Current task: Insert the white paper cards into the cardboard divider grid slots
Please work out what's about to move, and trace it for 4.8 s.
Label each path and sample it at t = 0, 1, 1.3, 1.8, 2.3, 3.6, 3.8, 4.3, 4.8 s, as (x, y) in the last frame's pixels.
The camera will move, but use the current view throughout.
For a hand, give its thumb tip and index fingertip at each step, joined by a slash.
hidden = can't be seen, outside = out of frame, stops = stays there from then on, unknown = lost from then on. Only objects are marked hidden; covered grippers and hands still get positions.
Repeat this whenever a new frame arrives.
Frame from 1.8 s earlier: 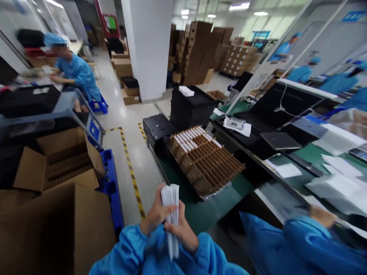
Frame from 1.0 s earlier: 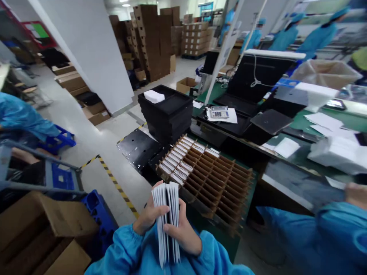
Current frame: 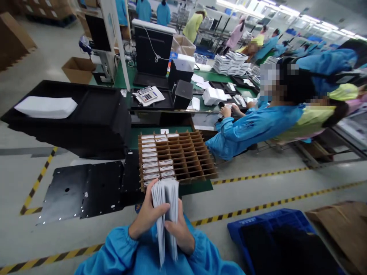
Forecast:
stack of white paper cards: (171, 216) (240, 173) (252, 171) (238, 167) (226, 167) (214, 178) (215, 178) (213, 170) (209, 168)
stack of white paper cards: (159, 218) (196, 157) (202, 147) (207, 144) stops
right hand: (165, 221)/(168, 196) (239, 176)/(231, 163) (256, 176)/(240, 160) (248, 174)/(226, 156) unknown

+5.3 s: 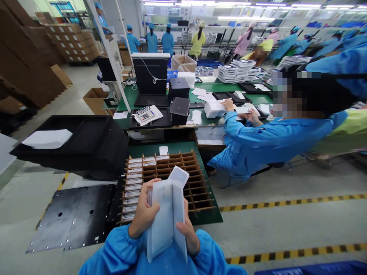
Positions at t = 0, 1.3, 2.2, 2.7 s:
stack of white paper cards: (166, 218) (168, 202) (150, 153) (154, 159)
left hand: (157, 202)/(158, 185) (168, 197)/(160, 191) (138, 163)/(141, 160) (143, 167)/(147, 167)
right hand: (178, 224)/(175, 196) (169, 203)/(162, 194) unknown

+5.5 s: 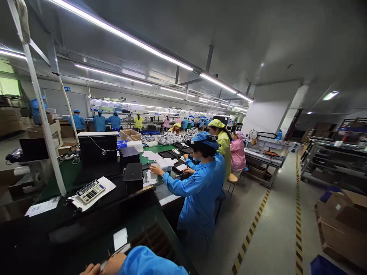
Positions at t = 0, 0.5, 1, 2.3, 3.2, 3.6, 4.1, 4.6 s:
stack of white paper cards: hidden (109, 264) outside outside outside outside hidden hidden
single white paper card: hidden hidden hidden hidden (160, 261) (143, 273) stops

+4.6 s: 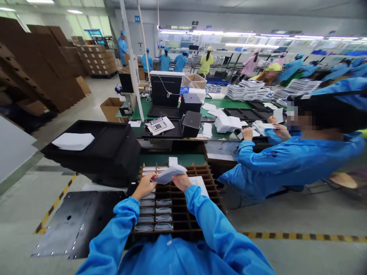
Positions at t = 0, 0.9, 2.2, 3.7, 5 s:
stack of white paper cards: (170, 174) (162, 177) (163, 181) (162, 179) (163, 182)
left hand: (156, 182)/(158, 177) (157, 182)/(159, 172) (158, 183)/(160, 184) (163, 185)/(159, 184) (180, 214)/(179, 200)

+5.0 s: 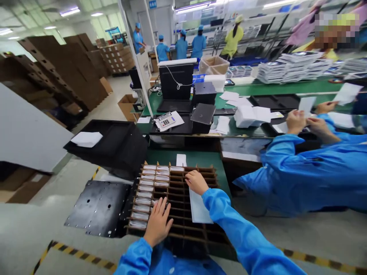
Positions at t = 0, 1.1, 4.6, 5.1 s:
left hand: (170, 220)/(171, 205) (184, 182)/(185, 171) unknown
right hand: (188, 179)/(186, 178) (200, 203)/(206, 193) unknown

